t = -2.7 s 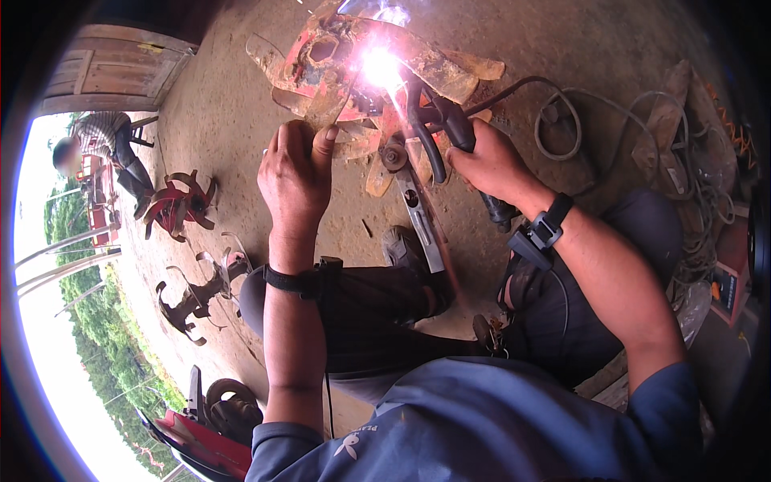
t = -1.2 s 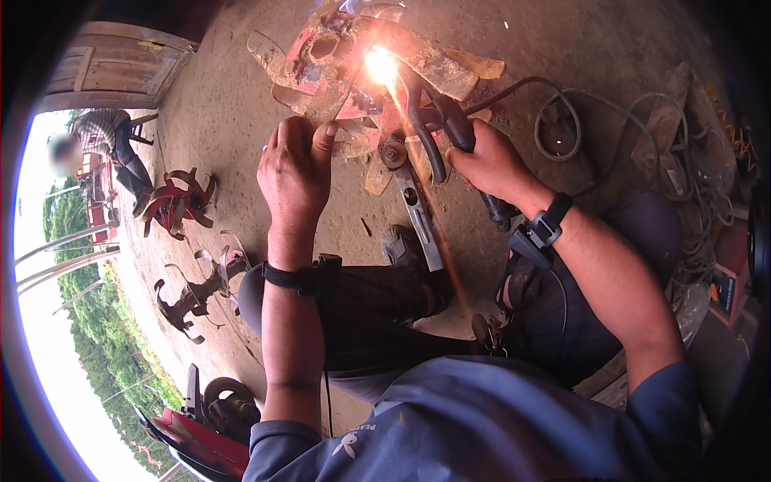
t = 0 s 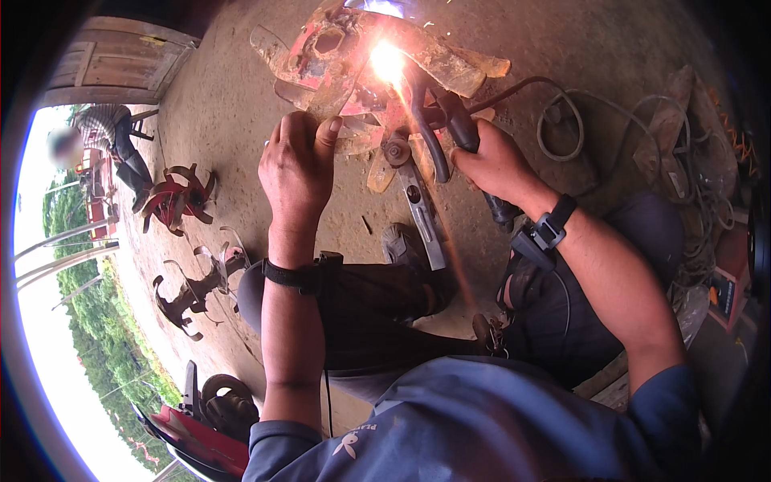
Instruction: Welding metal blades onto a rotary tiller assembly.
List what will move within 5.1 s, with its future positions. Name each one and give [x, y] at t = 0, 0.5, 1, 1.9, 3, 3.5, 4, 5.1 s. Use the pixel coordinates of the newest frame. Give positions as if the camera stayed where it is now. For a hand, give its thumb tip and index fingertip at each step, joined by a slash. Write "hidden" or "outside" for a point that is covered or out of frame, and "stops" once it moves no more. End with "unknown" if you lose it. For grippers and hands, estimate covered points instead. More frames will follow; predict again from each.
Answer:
black welding electrode holder: [463, 128] [465, 127] [463, 129] [461, 121] [471, 132] [463, 125] [491, 130] hidden
left hand: [338, 121]/[312, 131] [340, 122]/[310, 129] [341, 120]/[311, 129] [352, 119]/[315, 127] [352, 116]/[319, 123] [353, 115]/[317, 125] [345, 109]/[321, 110] [307, 92]/[290, 107]
right hand: [457, 151]/[458, 140] [456, 148]/[457, 138] [457, 153]/[456, 139] [459, 152]/[462, 146] [463, 147]/[467, 138] [465, 153]/[465, 148] [482, 140]/[488, 142] [633, 253]/[637, 238]

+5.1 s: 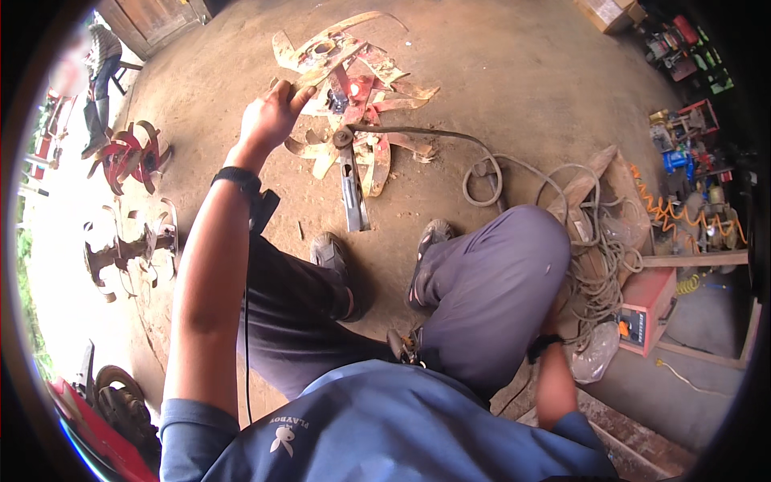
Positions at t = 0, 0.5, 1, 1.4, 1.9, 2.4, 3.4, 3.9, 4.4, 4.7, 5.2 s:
rusty red tiller blade assembly: [349, 92] [344, 87] [341, 95] [342, 105] [383, 99] [372, 109] [328, 137] [328, 138] [327, 97] [333, 104] [345, 99]
left hand: [312, 89]/[288, 99] [299, 100]/[275, 109] [307, 111]/[279, 114] [304, 137]/[282, 125] [343, 160]/[328, 156] [277, 123]/[276, 127] [270, 107]/[288, 105] [264, 87]/[283, 89] [285, 48]/[292, 54] [286, 62]/[290, 58] [240, 89]/[253, 72]
right hand: [538, 286]/[542, 276] [517, 274]/[515, 277] [427, 100]/[428, 117] [421, 108]/[411, 114] [461, 63]/[458, 65] [410, 59]/[410, 58] [408, 121]/[379, 98] [397, 120]/[388, 107] [403, 94]/[395, 79] [431, 92]/[419, 54] [563, 319]/[569, 313]

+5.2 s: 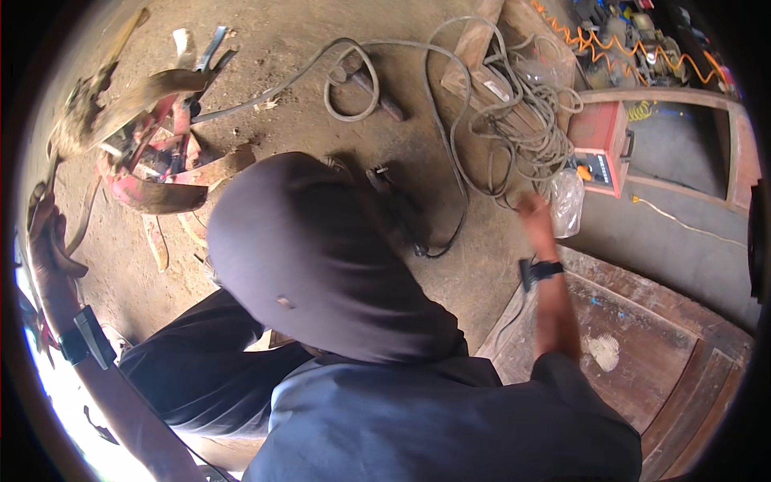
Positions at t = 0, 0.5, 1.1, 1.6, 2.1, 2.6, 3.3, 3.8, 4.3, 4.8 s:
rusty red tiller blade assembly: [139, 127] [138, 140] [129, 165] [110, 194] [90, 204] [101, 183] [108, 188] [108, 186] [105, 192] [98, 206]
black welding electrode holder: [392, 199] [391, 192] outside [255, 141] [208, 165] [212, 161] [219, 168] stops
left hand: [54, 238]/[53, 204] [52, 227]/[49, 199] [62, 150]/[64, 146] [56, 233]/[51, 214] [50, 204]/[43, 195] [52, 193]/[52, 184] [53, 195]/[51, 193] [51, 195]/[49, 192] [49, 198]/[47, 192] [41, 207]/[40, 201]
right hand: [513, 199]/[519, 188] [401, 234]/[407, 210] [496, 36]/[483, 1] [278, 143]/[277, 152] [224, 165]/[231, 173] [225, 168]/[241, 175] [220, 167]/[235, 172] [221, 169]/[234, 177] stops

